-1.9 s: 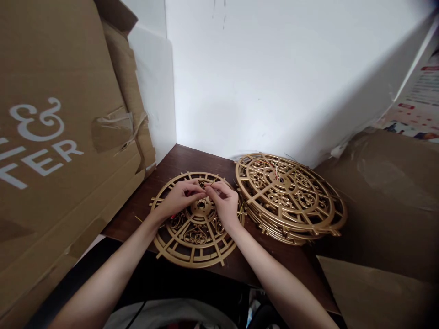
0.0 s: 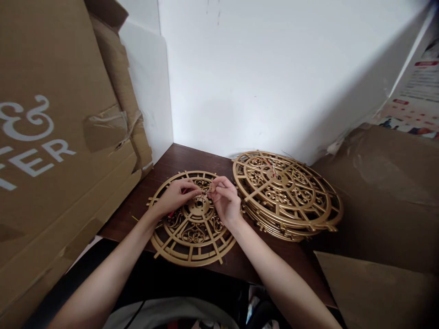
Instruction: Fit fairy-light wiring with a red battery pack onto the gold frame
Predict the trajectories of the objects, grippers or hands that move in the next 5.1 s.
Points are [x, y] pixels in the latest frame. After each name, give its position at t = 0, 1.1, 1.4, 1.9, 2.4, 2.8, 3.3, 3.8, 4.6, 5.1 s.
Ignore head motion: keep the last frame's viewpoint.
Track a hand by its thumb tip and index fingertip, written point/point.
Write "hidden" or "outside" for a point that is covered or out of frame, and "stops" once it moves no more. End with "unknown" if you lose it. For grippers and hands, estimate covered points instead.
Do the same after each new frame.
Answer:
thin fairy-light wiring: [206, 192] [203, 188] [201, 186] [201, 188] [201, 188] [201, 189] [200, 189] [200, 187] [199, 189] [194, 186]
left hand: [204, 192]/[202, 197] [203, 189]/[205, 183] [200, 185]/[201, 171] [202, 189]/[201, 190] [201, 188]/[198, 190] [201, 188]/[199, 190] [201, 188]/[199, 190] [202, 188]/[201, 189] [200, 185]/[196, 190] [196, 181]/[195, 189]
right hand: [216, 191]/[214, 183] [207, 185]/[210, 182] [203, 188]/[206, 185] [202, 189]/[204, 187] [202, 188]/[202, 191] [202, 189]/[201, 192] [202, 189]/[202, 192] [203, 187]/[203, 190] [200, 192]/[199, 199] [199, 193]/[195, 189]

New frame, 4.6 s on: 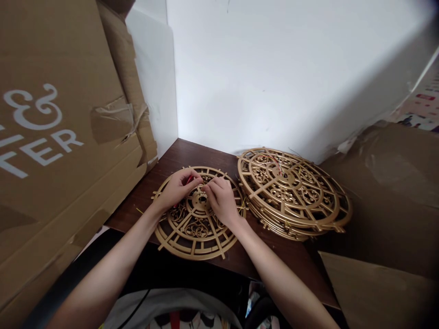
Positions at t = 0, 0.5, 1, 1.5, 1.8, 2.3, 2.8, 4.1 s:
left hand: [204, 180]/[200, 185] [201, 176]/[199, 184] [206, 185]/[203, 187] [206, 186]/[203, 188] [205, 186]/[203, 187] [208, 184]/[204, 187] [207, 183]/[203, 186] [199, 176]/[196, 171]
right hand: [204, 187]/[203, 194] [203, 188]/[199, 184] [206, 186]/[206, 187] [208, 184]/[208, 187] [210, 182]/[209, 186] [207, 185]/[206, 186] [210, 184]/[207, 185] [211, 181]/[210, 182]

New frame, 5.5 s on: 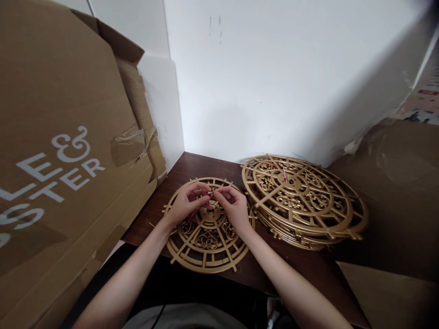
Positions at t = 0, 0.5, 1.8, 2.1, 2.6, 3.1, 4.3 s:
red battery pack: [204, 198] [184, 200] [195, 199] [195, 200] [196, 210] stops
thin fairy-light wiring: [212, 195] [192, 199] [198, 198] [198, 199] [215, 188] [216, 190] [213, 188]
left hand: [212, 200]/[210, 193] [196, 180]/[192, 178] [197, 177]/[190, 181] [195, 180]/[190, 183] [213, 187]/[204, 188] [217, 193]/[212, 188] [212, 187]/[208, 185]
right hand: [215, 194]/[215, 193] [192, 219]/[191, 221] [199, 212]/[200, 219] [198, 214]/[198, 219] [222, 191]/[216, 189] stops

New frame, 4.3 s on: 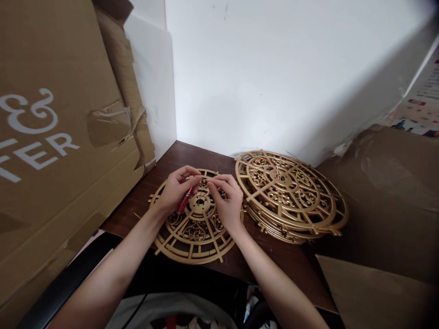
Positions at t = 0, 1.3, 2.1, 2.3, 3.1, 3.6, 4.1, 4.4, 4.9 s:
thin fairy-light wiring: [204, 180] [189, 190] [189, 189] [189, 190] [189, 190] [198, 186] [204, 183] [208, 184] [197, 187]
left hand: [203, 179]/[199, 177] [192, 171]/[186, 175] [191, 172]/[185, 176] [192, 172]/[186, 176] [193, 172]/[186, 176] [197, 172]/[195, 176] [201, 174]/[204, 174] [209, 186]/[212, 187] [197, 179]/[198, 180]
right hand: [211, 183]/[206, 182] [177, 212]/[186, 215] [180, 208]/[188, 213] [179, 210]/[187, 215] [179, 210]/[187, 214] [206, 187]/[202, 188] [212, 181]/[204, 188] [219, 179]/[209, 187] [205, 193]/[204, 173]

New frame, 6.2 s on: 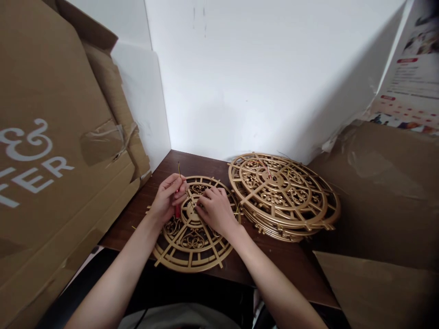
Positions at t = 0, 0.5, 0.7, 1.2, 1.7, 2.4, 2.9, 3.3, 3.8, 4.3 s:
red battery pack: [178, 207] [178, 206] [178, 207] [177, 206] [177, 207] [176, 208] [177, 208] [175, 216] [165, 233] [172, 222]
thin fairy-light wiring: [187, 189] [187, 188] [188, 189] [188, 188] [187, 188] [186, 188] [187, 190] [199, 188] [204, 195] [204, 194]
left hand: [185, 181]/[185, 181] [184, 181]/[185, 180] [184, 181]/[185, 180] [184, 181]/[185, 180] [183, 181]/[184, 179] [182, 181]/[181, 179] [185, 181]/[185, 180] [199, 192]/[201, 190] [197, 207]/[199, 213] [197, 210]/[198, 210]
right hand: [197, 205]/[199, 206] [197, 206]/[199, 207] [196, 206]/[200, 206] [197, 207]/[200, 208] [199, 198]/[202, 210] [193, 200]/[193, 212] [192, 199]/[190, 214] [203, 188]/[200, 200] [209, 185]/[205, 195] [207, 187]/[204, 193]

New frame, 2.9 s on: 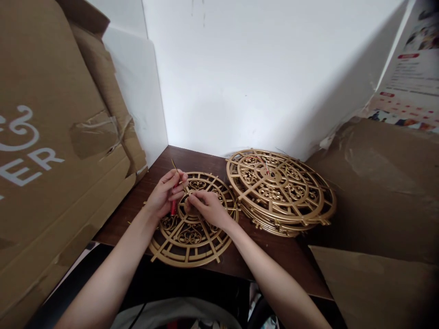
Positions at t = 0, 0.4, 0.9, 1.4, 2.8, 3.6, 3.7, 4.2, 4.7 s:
red battery pack: [174, 204] [172, 212] [162, 229] [168, 218] [163, 225] stops
thin fairy-light wiring: [185, 186] [196, 184] [202, 191] [202, 190] [186, 194] stops
left hand: [182, 176]/[182, 175] [196, 187]/[198, 186] [195, 203]/[197, 209] [194, 206]/[195, 206] [185, 196]/[184, 194] [184, 196]/[182, 195] [184, 196]/[181, 195] [185, 198]/[184, 197] [186, 199]/[184, 198]
right hand: [189, 195]/[187, 210] [200, 184]/[197, 196] [207, 181]/[202, 191] [204, 183]/[201, 189] [189, 199]/[201, 170] [189, 198]/[183, 198] [189, 199]/[182, 201] stops

